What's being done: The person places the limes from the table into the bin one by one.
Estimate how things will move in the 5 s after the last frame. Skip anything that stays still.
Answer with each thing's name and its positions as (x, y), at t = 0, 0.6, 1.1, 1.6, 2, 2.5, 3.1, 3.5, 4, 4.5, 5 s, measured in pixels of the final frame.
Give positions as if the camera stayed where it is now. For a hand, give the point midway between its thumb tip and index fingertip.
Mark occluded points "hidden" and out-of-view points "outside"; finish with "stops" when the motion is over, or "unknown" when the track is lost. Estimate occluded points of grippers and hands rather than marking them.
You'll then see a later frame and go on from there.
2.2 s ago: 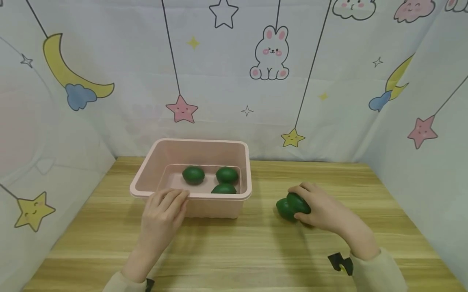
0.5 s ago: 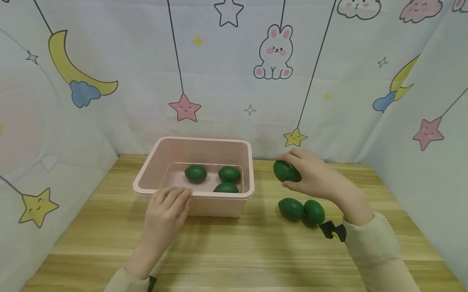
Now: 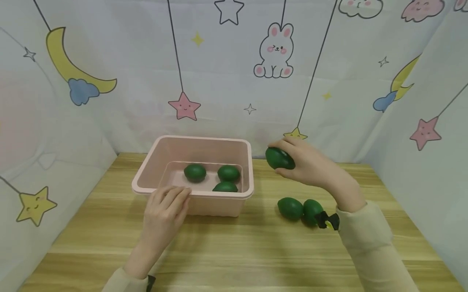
dark green lime: (280, 159) (268, 151) (254, 146) (242, 147) (232, 150) (222, 152) (213, 153) (207, 156) (205, 160) stops
right hand: (267, 160) (256, 152) (243, 147) (231, 149) (221, 152) (213, 154) (205, 155) (201, 158) (199, 163) stops

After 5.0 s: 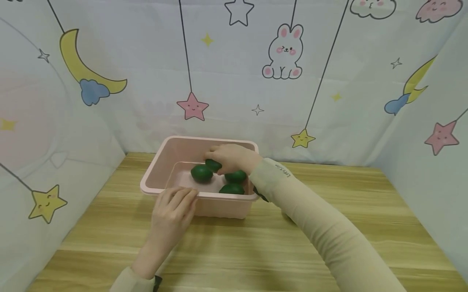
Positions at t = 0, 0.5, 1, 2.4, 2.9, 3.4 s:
dark green lime: (214, 165) (214, 183) stops
right hand: (208, 167) (206, 165) (209, 165) (228, 163) (233, 164) (239, 167)

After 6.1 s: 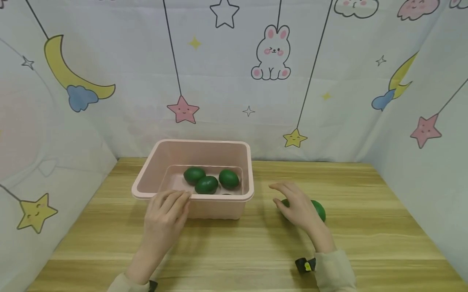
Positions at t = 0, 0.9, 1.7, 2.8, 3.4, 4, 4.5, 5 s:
right hand: (267, 192) (273, 200) (276, 205) stops

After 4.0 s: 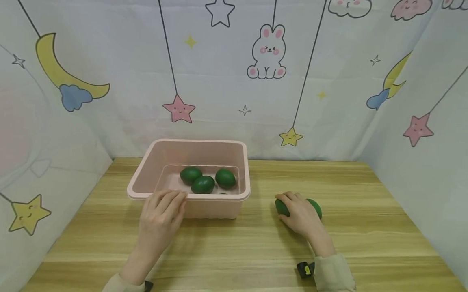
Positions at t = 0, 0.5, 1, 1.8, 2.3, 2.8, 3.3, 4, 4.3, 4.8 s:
dark green lime: (284, 207) (283, 206) (283, 206) (281, 200) (278, 194) (274, 189) (272, 184) (267, 178) (265, 176) (262, 172)
right hand: (272, 205) (272, 204) (272, 204) (270, 197) (266, 191) (263, 187) (260, 182) (256, 176) (254, 174) (250, 171)

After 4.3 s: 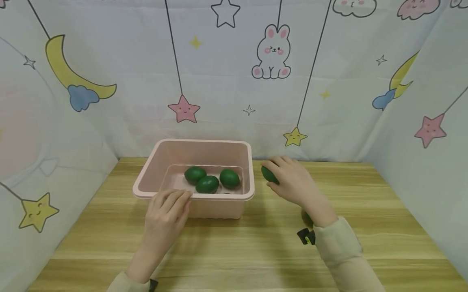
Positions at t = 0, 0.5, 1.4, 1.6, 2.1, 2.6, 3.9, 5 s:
dark green lime: (271, 174) (267, 170) (255, 160) (252, 158) (244, 153) (232, 150) (197, 152) (179, 159)
right hand: (259, 173) (255, 169) (245, 159) (243, 157) (235, 153) (224, 152) (189, 157) (170, 164)

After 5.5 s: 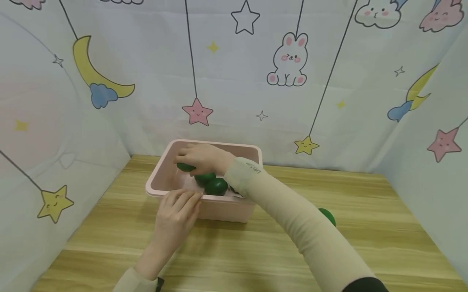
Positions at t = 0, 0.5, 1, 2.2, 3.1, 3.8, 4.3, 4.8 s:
dark green lime: (186, 165) (188, 166) (190, 165) (190, 185) stops
right hand: (180, 169) (181, 169) (183, 169) (197, 159) (206, 157) (217, 158) (225, 159) (235, 162)

